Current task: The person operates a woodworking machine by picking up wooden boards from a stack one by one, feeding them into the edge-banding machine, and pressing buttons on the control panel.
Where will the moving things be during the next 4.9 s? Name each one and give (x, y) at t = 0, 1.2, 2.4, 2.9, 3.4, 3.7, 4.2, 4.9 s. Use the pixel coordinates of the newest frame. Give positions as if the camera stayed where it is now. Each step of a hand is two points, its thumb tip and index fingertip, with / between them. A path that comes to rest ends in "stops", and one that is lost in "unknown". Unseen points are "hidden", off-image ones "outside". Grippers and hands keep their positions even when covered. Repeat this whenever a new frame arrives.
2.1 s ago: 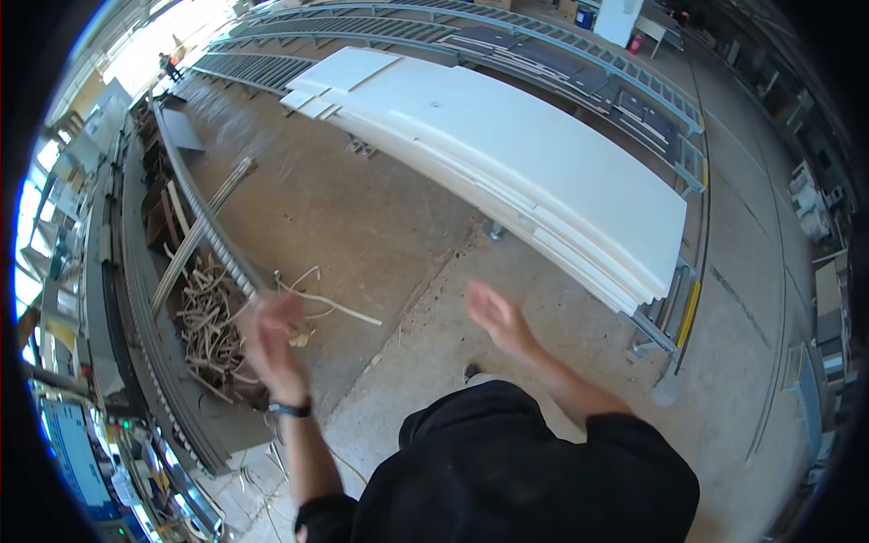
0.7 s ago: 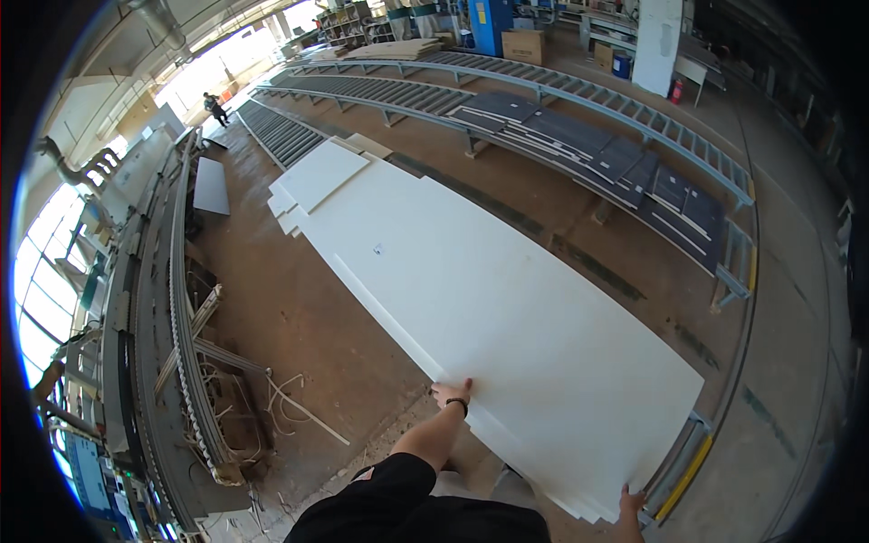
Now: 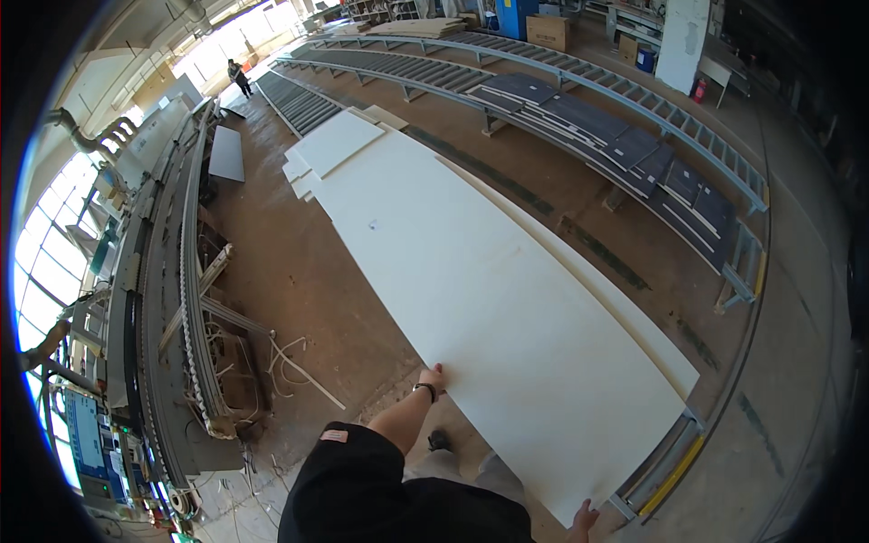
long white board: (482, 319) (394, 388) (226, 458) (228, 444) (209, 406) (195, 373) (148, 257) (148, 257)
left hand: (439, 363)/(440, 371) (360, 464)/(355, 450) (240, 523)/(237, 516) (213, 502)/(220, 494) (204, 461)/(215, 456) (199, 444)/(207, 440) (276, 502)/(282, 502) (207, 505)/(211, 505)
right hand: (606, 510)/(589, 519) (699, 467)/(686, 481) (357, 379)/(388, 390) (350, 354)/(381, 364) (299, 313)/(328, 323) (295, 295)/(320, 305) (347, 312)/(354, 320) (261, 453)/(269, 455)

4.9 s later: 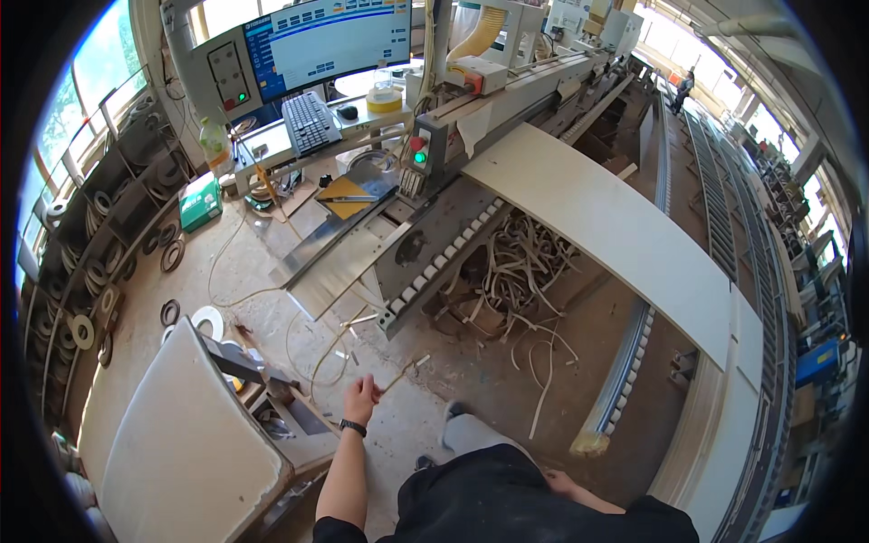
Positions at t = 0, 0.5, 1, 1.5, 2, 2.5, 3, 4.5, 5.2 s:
left hand: (371, 383)/(377, 390) (314, 265)/(318, 255) (239, 97)/(225, 84) (235, 99)/(223, 86) (233, 100)/(223, 84) (269, 118)/(269, 118) (553, 497)/(545, 487) (712, 433)/(709, 434) (727, 341)/(722, 344)
right hand: (546, 476)/(541, 479) (508, 377)/(503, 380) (441, 409)/(447, 418) (428, 420)/(427, 426) (429, 424)/(429, 427) (438, 454)/(436, 458) outside/(455, 541) (660, 542)/(659, 539) (689, 499)/(684, 500)

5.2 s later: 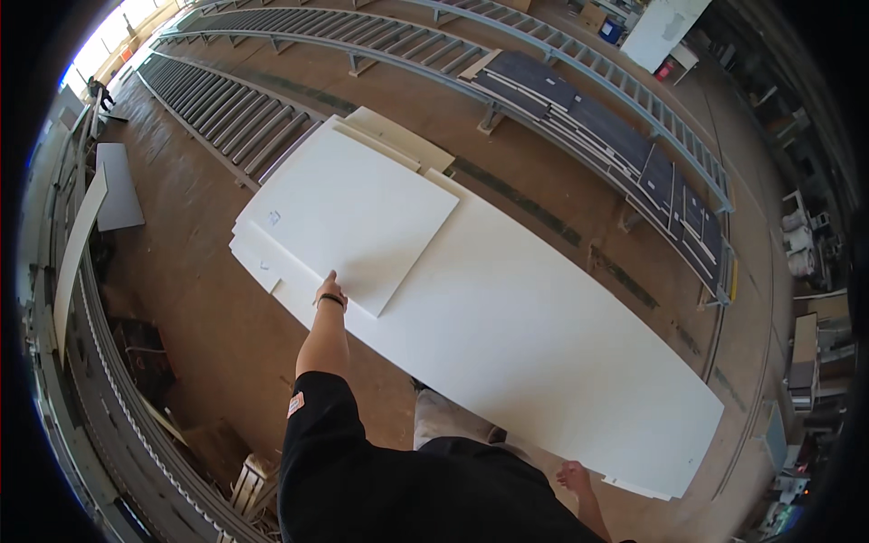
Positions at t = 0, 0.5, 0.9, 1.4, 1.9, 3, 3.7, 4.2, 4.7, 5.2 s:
small square white board: (350, 210) (368, 227) (377, 262) (424, 529) outside outside outside (127, 502) stops
long white board: (523, 326) (523, 326) (523, 326) (523, 326) (523, 326) (523, 326) (523, 326) (523, 326) (523, 326) (582, 376)
left hand: (327, 274)/(333, 280) (365, 285)/(370, 287) (383, 308)/(388, 303) outside outside outside outside outside (468, 535)/(468, 531) (544, 421)/(528, 430)
right hand: (564, 465)/(560, 466) (556, 460)/(553, 459) (578, 444)/(575, 442) (536, 485)/(517, 487) outside outside outside outside outside (619, 506)/(620, 501)

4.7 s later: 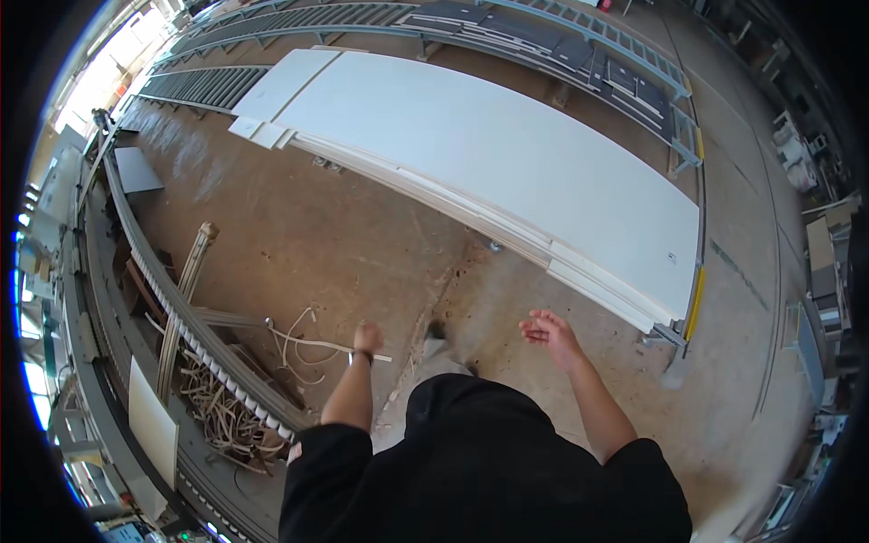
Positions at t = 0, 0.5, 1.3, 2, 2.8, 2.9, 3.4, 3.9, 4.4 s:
long white board: (509, 163) (473, 133) (469, 130) (508, 179) (461, 217) (458, 220) (414, 294) (369, 401) (354, 450)
left hand: (375, 310)/(379, 311) (445, 182)/(439, 204) (442, 190)/(434, 204) (478, 225)/(474, 236) (537, 288)/(526, 274) (540, 305)/(525, 288) (394, 500)/(370, 484) outside outside
right hand: (538, 326)/(531, 320) (577, 290)/(579, 288) (548, 130)/(558, 121) (563, 151)/(569, 148) (544, 153)/(548, 154) (542, 146)/(546, 146) (489, 131)/(495, 128) (311, 232)/(324, 218) (252, 350)/(263, 334)

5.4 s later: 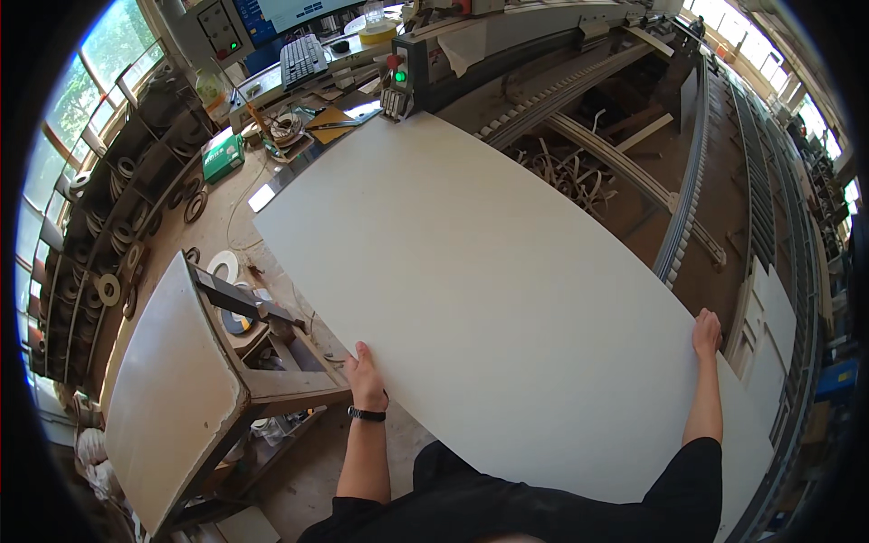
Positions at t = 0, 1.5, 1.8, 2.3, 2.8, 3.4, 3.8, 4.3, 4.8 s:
long white board: (516, 333) (722, 103) stops
long white board: (764, 394) (764, 394) (764, 394) (764, 394) (684, 508) outside outside outside outside
left hand: (357, 345)/(368, 344) outside outside (661, 535)/(658, 530) (668, 500)/(658, 490) (642, 538)/(632, 531) outside outside outside
right hand: (698, 296)/(699, 304) outside outside outside outside outside outside outside outside

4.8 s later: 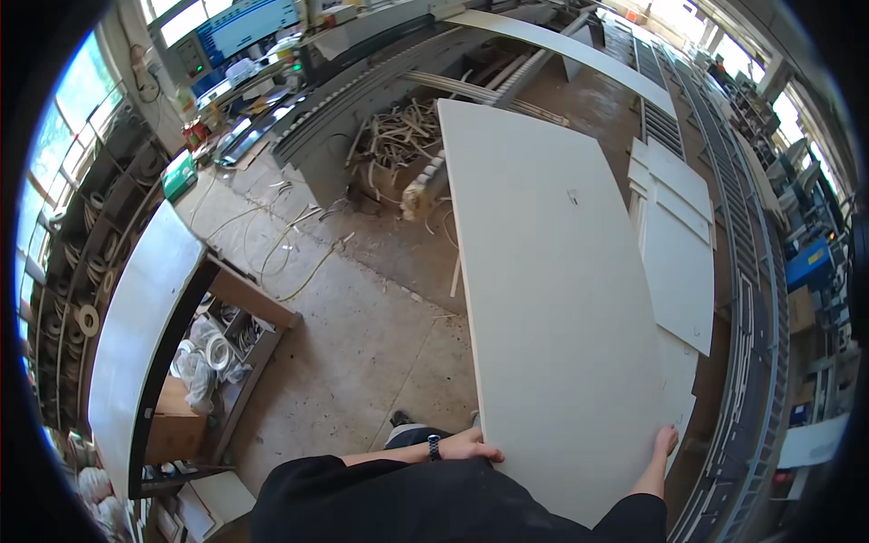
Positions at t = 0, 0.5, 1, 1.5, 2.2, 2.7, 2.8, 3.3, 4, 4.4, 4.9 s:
long white board: (570, 373) (514, 303) (408, 235) (354, 220) (356, 215) (382, 195) (387, 190) (415, 169) (461, 124) (501, 94) (501, 94)
left hand: (496, 455)/(505, 444) (343, 273)/(353, 247) (253, 235)/(254, 224) (228, 240)/(228, 231) (238, 219)/(248, 223) (262, 196)/(271, 200) (268, 188)/(276, 192) (315, 138)/(319, 149) (264, 111)/(266, 107) (269, 104)/(269, 101) (391, 173)/(401, 171)
right hand: (653, 415)/(651, 416) (661, 333)/(660, 338) (571, 192)/(576, 204) (484, 146)/(493, 160) (485, 139)/(493, 151) (501, 126)/(508, 137) (502, 120)/(509, 131) (503, 117)/(510, 114) (459, 146)/(468, 137) (425, 186)/(441, 181) (399, 266)/(415, 261)

